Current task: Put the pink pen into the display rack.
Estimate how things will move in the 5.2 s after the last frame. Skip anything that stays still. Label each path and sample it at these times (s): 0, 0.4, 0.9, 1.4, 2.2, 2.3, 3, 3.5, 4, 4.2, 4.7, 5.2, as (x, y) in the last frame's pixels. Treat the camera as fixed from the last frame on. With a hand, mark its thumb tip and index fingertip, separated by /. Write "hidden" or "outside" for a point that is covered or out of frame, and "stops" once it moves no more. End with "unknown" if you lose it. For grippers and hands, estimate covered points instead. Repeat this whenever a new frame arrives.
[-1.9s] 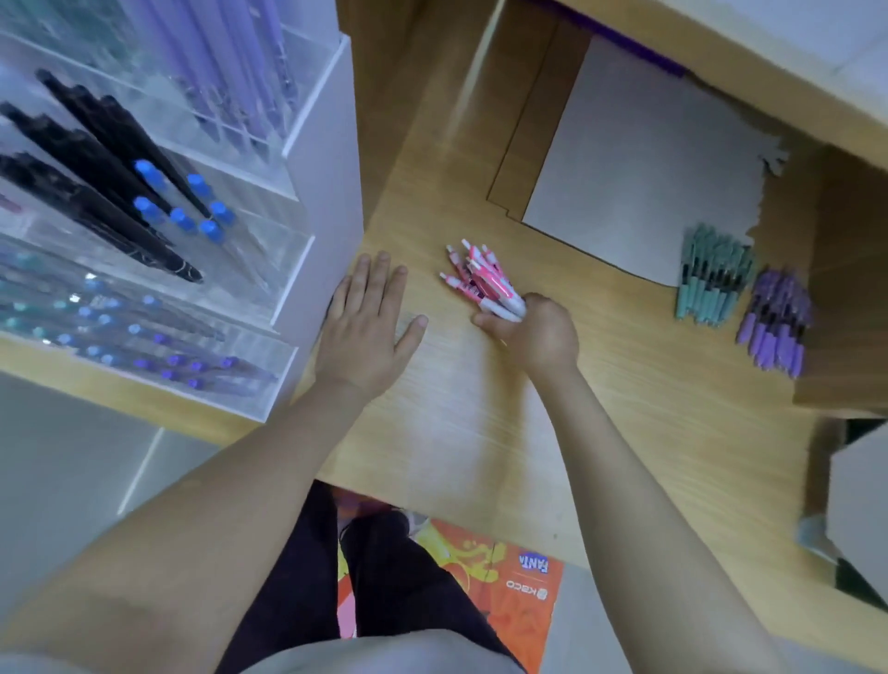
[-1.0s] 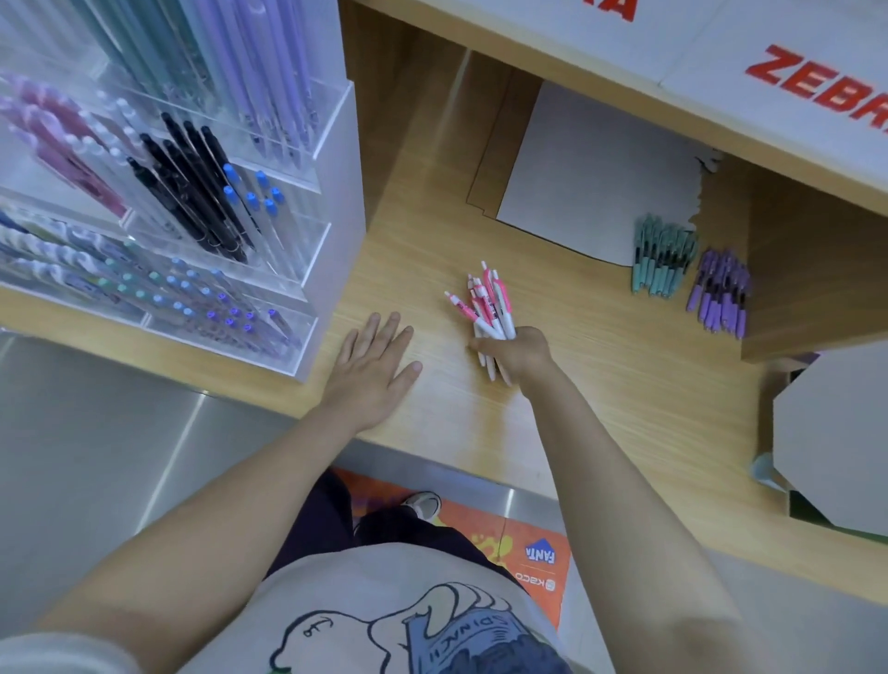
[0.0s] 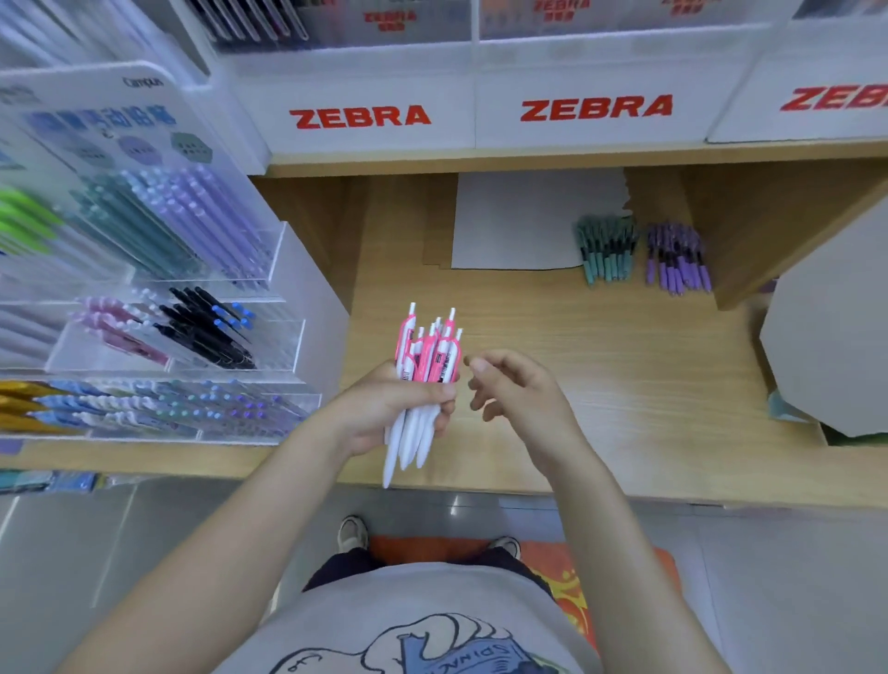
bunch of pink and white pens: (420, 392) (263, 367) outside outside outside outside outside outside outside outside outside outside
pink and white pen: hidden (288, 373) outside outside outside outside stops
pink and white pen: hidden hidden hidden hidden hidden hidden outside outside (8, 218) (12, 215) outside outside
left hand: (459, 395)/(455, 388) (310, 371)/(308, 365) outside outside outside outside outside outside outside outside outside outside
right hand: (473, 363)/(467, 369) (325, 327)/(320, 330) outside (2, 192)/outside (35, 201)/(12, 194) (24, 197)/(18, 194) outside outside/(15, 189) (13, 212)/(29, 206) (19, 216)/(21, 217) outside outside

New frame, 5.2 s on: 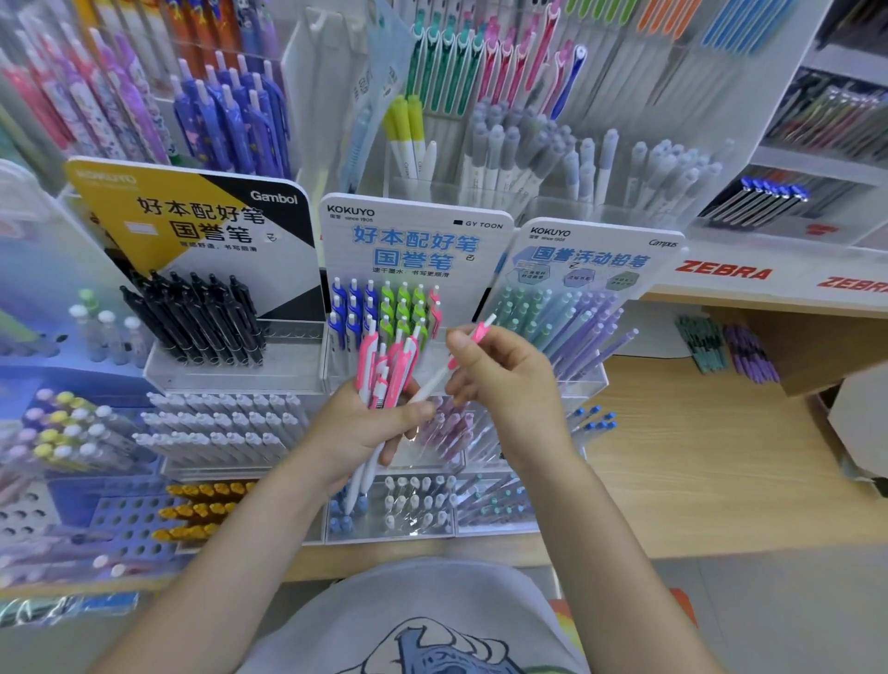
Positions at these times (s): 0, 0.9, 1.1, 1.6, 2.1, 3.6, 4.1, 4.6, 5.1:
bunch of pink and white pens: (376, 409) (357, 413) (360, 409) (369, 398) (404, 403) (375, 392) (385, 386) (377, 401) (362, 400)
pink and white pen: (447, 370) (444, 334) (440, 333) stops
pink and white pen: hidden hidden hidden (407, 384) (441, 393) (448, 315) (451, 299) stops
pink and white pen: hidden hidden hidden hidden hidden hidden (419, 358) (511, 334) (474, 325)
left hand: (431, 406)/(415, 399) (403, 389)/(404, 401) (387, 372)/(403, 398) (414, 392)/(416, 386) (445, 397)/(450, 404) (413, 369)/(420, 394) (436, 377)/(431, 392) (423, 374)/(431, 395) (406, 374)/(418, 397)
right hand: (452, 337)/(448, 340) (450, 333)/(448, 330) (435, 340)/(446, 333) (430, 342)/(434, 339) (465, 352)/(465, 355) (458, 293)/(461, 290) (440, 325)/(441, 307) (543, 306)/(556, 278) (483, 322)/(485, 301)

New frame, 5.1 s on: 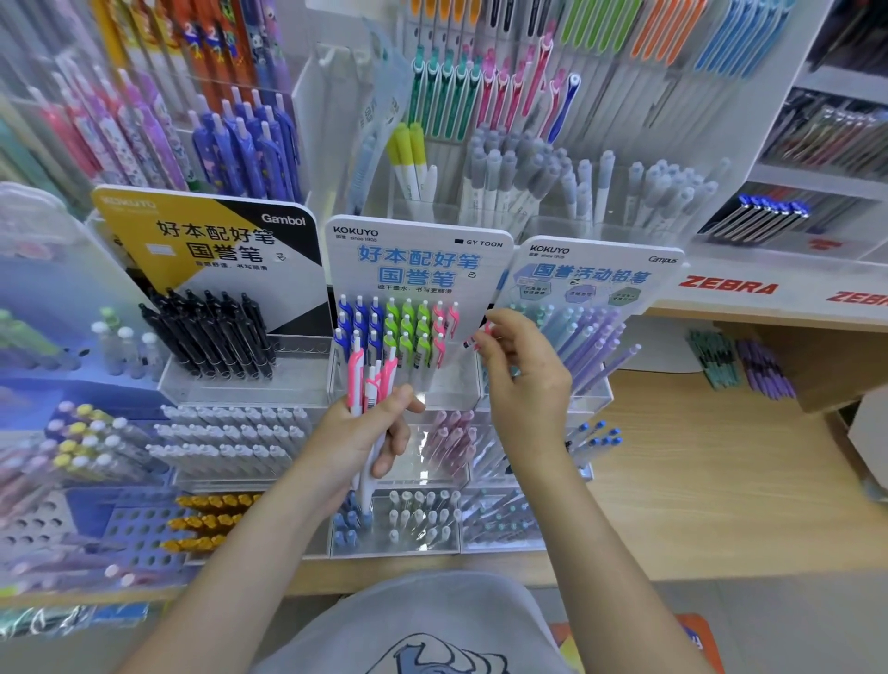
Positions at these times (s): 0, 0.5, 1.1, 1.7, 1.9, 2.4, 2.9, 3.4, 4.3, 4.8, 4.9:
bunch of pink and white pens: (365, 414) (362, 414) (369, 417) (398, 426) (397, 427) (372, 428) (378, 415) (383, 412) (398, 391) (377, 386) (375, 385)
pink and white pen: (475, 341) (450, 333) stops
pink and white pen: hidden hidden hidden (422, 404) (438, 413) (497, 347) (464, 348) (455, 351) stops
pink and white pen: hidden hidden hidden hidden hidden hidden hidden hidden (496, 350) (488, 330) (483, 329)
left hand: (408, 388)/(420, 411) (403, 384)/(418, 408) (419, 378)/(426, 408) (459, 418)/(441, 430) (455, 415)/(456, 424) (436, 402)/(413, 431) (410, 403)/(431, 376) (416, 399)/(440, 398) (438, 384)/(449, 382) (412, 379)/(432, 386) (410, 381)/(431, 388)
right hand: (485, 338)/(487, 317) (459, 339)/(456, 325) (463, 355)/(452, 317) (435, 381)/(438, 375) (466, 375)/(461, 381) (533, 344)/(528, 333) (476, 346)/(475, 335) (461, 361)/(459, 347) (534, 333)/(513, 325) (502, 329)/(491, 323) (493, 327)/(483, 321)

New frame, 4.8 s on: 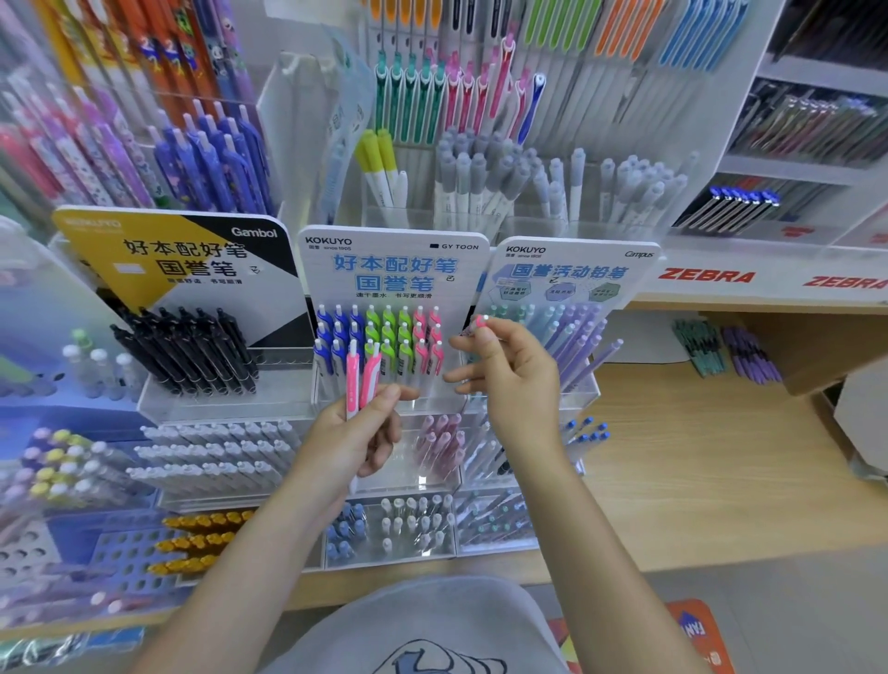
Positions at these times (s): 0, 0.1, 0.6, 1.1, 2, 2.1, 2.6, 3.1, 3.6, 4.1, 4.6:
pink and white pen: (469, 333) (464, 332) (451, 321) stops
pink and white pen: hidden hidden hidden hidden (448, 391) (454, 388) (497, 333) (469, 336) stops
pink and white pen: hidden hidden hidden hidden (411, 409) (411, 409) (379, 405) stops
left hand: (394, 387)/(416, 393) (393, 389)/(414, 394) (396, 380)/(411, 394) (383, 384)/(406, 394) (437, 407)/(454, 417) (436, 406)/(454, 418) (402, 396)/(426, 407) (407, 398)/(431, 409) (407, 400)/(432, 413) (404, 396)/(429, 409) (402, 394)/(427, 408)
right hand: (483, 332)/(472, 326) (474, 330)/(464, 324) (460, 318)/(449, 316) (443, 330)/(449, 295) (460, 373)/(468, 350) (469, 366)/(478, 339) (530, 299)/(527, 290) (497, 304)/(491, 295) (497, 298)/(498, 286) (493, 305)/(493, 296) (487, 309)/(485, 301)

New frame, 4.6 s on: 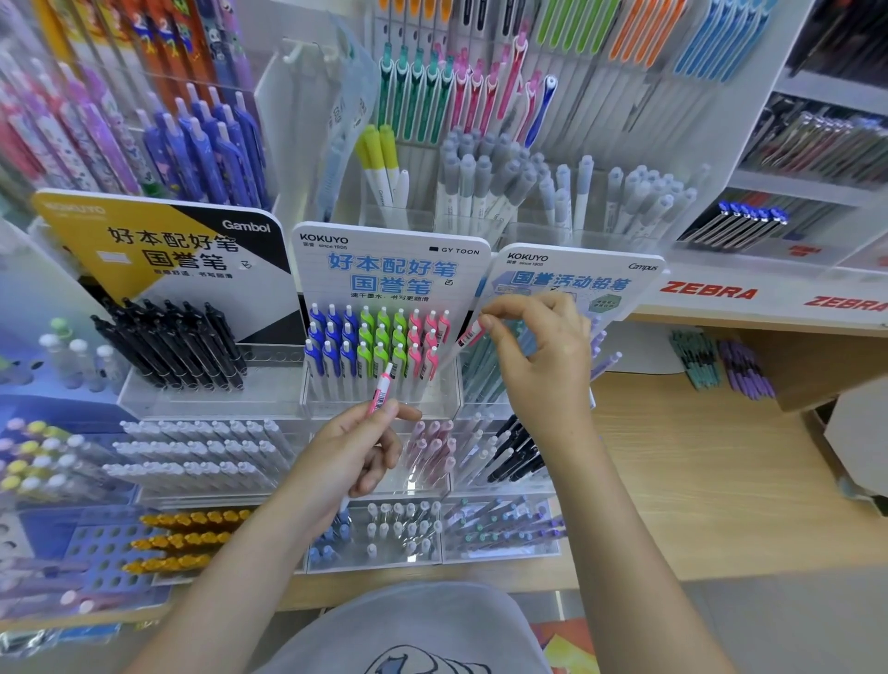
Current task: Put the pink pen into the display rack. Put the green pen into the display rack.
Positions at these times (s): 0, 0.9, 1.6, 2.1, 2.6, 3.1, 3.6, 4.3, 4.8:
pink and white pen: (375, 407) (374, 408) (493, 358) (462, 355) (445, 360) (439, 365) hidden hidden hidden
left hand: (394, 400)/(419, 415) (394, 401)/(419, 416) (421, 388)/(406, 329) (407, 391)/(388, 322) (402, 390)/(389, 323) (407, 386)/(389, 321) (739, 474)/(718, 433) (690, 434)/(662, 405) (685, 434)/(659, 407)
right hand: (485, 317)/(484, 308) (467, 332)/(446, 332) (511, 339)/(515, 326) (465, 347)/(468, 332) (438, 364)/(449, 341) (436, 389)/(446, 333) (745, 449)/(746, 430) (730, 388)/(744, 368) (687, 367)/(692, 345)

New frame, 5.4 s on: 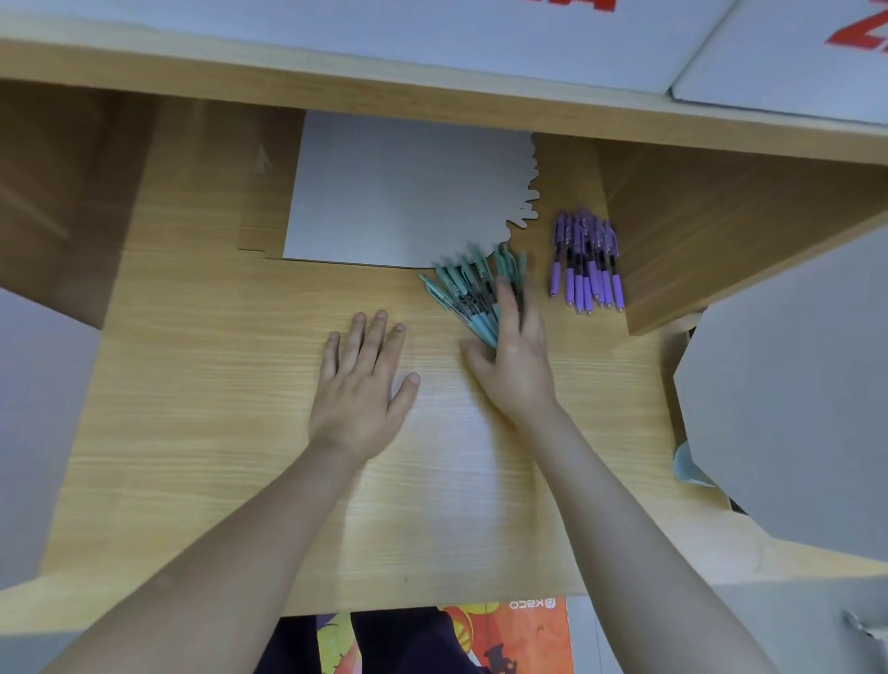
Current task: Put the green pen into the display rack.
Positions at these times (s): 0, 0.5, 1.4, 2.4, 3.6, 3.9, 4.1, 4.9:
bunch of green pens: (479, 292) (460, 286) (486, 336) (3, 473) hidden hidden hidden outside
left hand: (413, 368)/(395, 320) (412, 368)/(394, 321) (422, 375)/(395, 324) (63, 464)/(83, 473) unknown
right hand: (465, 337)/(505, 280) (440, 315)/(474, 301) (453, 349)/(463, 343) outside unknown

